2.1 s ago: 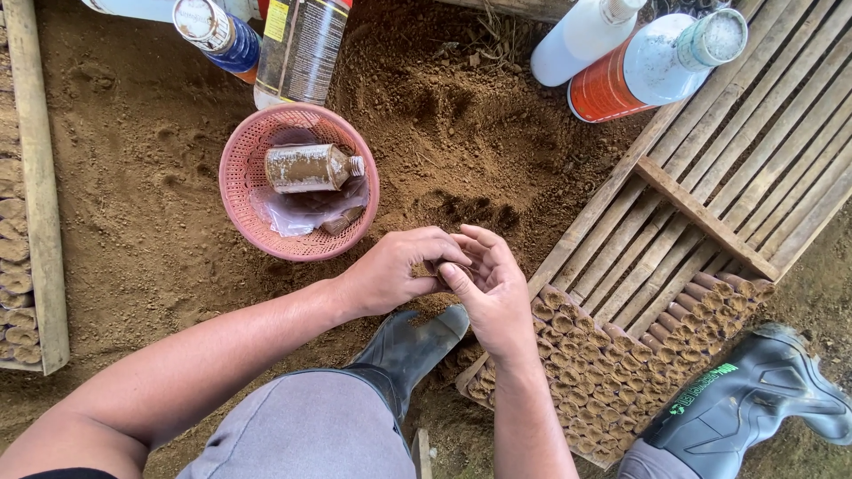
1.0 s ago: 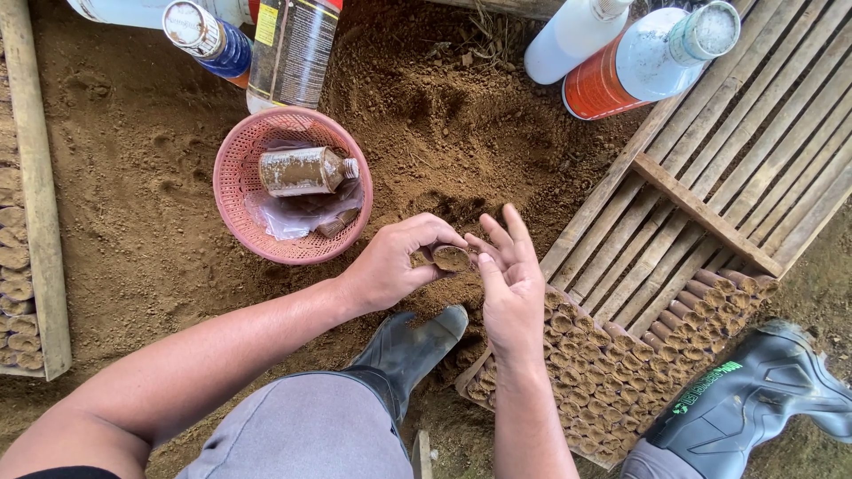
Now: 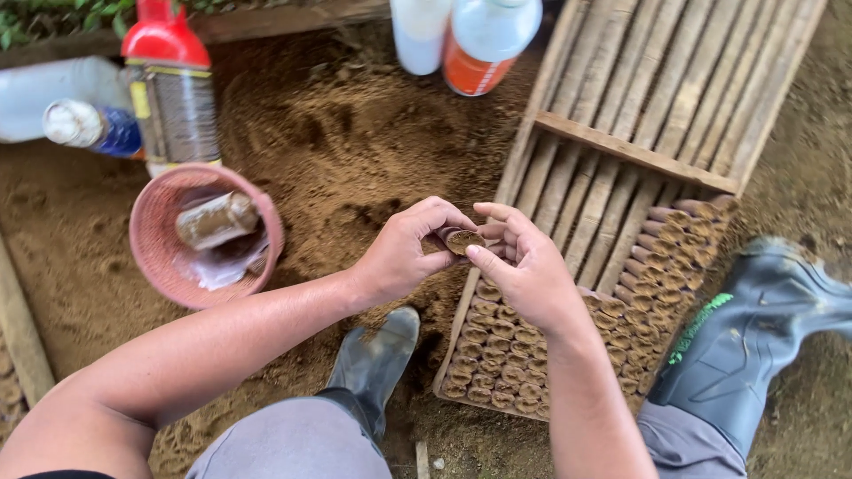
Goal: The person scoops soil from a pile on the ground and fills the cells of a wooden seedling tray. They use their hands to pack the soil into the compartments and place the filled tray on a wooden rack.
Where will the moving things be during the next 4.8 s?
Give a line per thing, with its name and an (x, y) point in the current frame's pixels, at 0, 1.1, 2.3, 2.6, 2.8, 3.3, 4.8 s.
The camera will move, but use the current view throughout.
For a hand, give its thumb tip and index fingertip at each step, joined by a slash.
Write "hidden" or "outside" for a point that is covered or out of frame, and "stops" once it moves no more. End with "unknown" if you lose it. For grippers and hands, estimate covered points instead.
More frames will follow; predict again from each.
soil-filled plastic seedling tube: (462, 241) (728, 196) (733, 201) (738, 202) (733, 204) (749, 204) (650, 210)
left hand: (470, 256)/(474, 228) (707, 171)/(689, 183) (737, 158)/(706, 187) (743, 161)/(718, 192) (743, 175)/(712, 194) (743, 179)/(714, 195) (236, 257)/(235, 260)
right hand: (468, 253)/(476, 203) (731, 206)/(734, 190) (743, 195)/(744, 186) (731, 198)/(762, 193) (730, 196)/(764, 195) (748, 186)/(763, 193) (315, 307)/(312, 278)

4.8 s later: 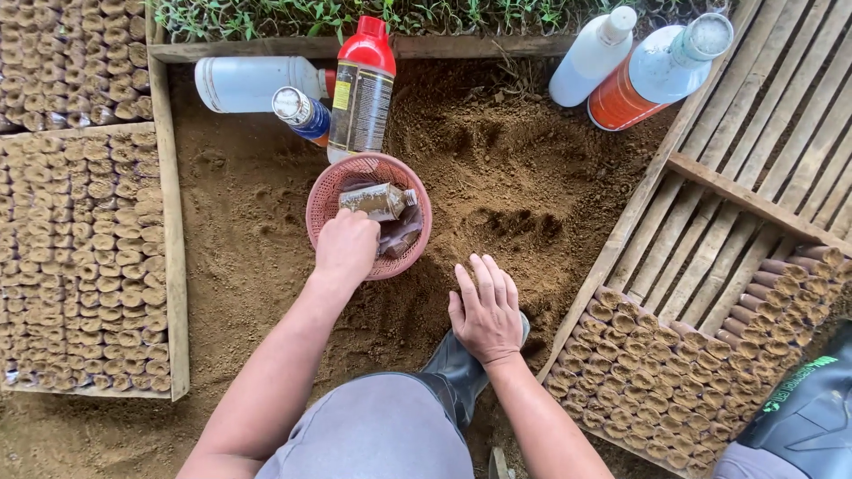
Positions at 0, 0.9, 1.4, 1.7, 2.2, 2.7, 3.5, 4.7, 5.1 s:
small clear plastic seedling sleeve: hidden (456, 274) (482, 269) (484, 268) (486, 265) (483, 262) (480, 266) (486, 269) (479, 249)
left hand: (371, 238)/(368, 241) (451, 271)/(457, 275) (472, 275)/(480, 267) (471, 274)/(480, 262) (476, 267)/(469, 263) (475, 266)/(473, 252) (480, 269)/(473, 264) (484, 268)/(480, 266) (468, 258)/(484, 252)
right hand: (452, 291)/(457, 264) (489, 278)/(485, 241) (487, 277)/(490, 259) (486, 277)/(492, 260) (480, 276)/(487, 260) (479, 276)/(486, 261) (481, 274)/(484, 268) (484, 276)/(488, 258) (479, 272)/(487, 247)

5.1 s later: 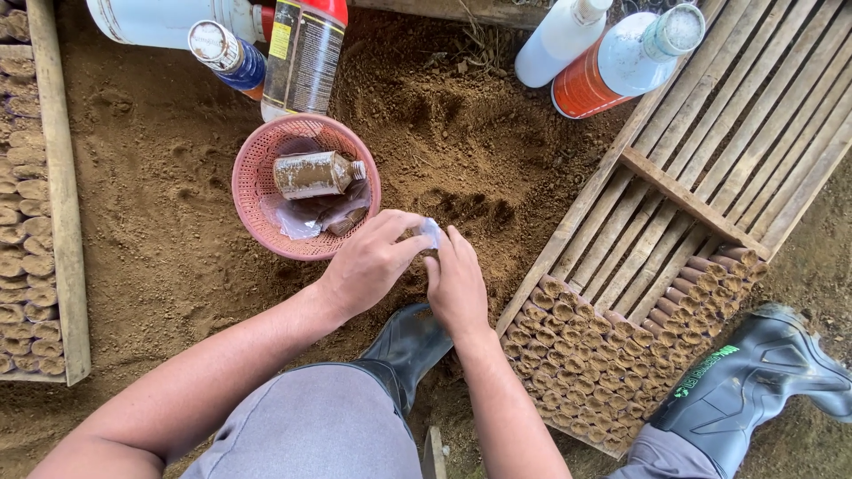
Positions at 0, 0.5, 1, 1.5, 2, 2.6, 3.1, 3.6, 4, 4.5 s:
small clear plastic seedling sleeve: (429, 234) (423, 226) (420, 225) (423, 230) (422, 227) (429, 231) (459, 253) (434, 261) stops
left hand: (416, 244)/(434, 239) (410, 254)/(427, 244) (407, 262)/(428, 246) (409, 265)/(429, 251) (411, 267)/(431, 249) (412, 269)/(435, 260) (437, 276)/(457, 269) (413, 211)/(460, 234) (422, 223)/(454, 252) (427, 224)/(458, 244)
right hand: (427, 258)/(438, 231) (443, 261)/(437, 248) (449, 261)/(442, 235) (452, 262)/(444, 247) (433, 286)/(434, 268) (457, 255)/(458, 235) (460, 262)/(451, 232) (437, 252)/(436, 247) (431, 265)/(449, 254) (437, 268)/(450, 252)

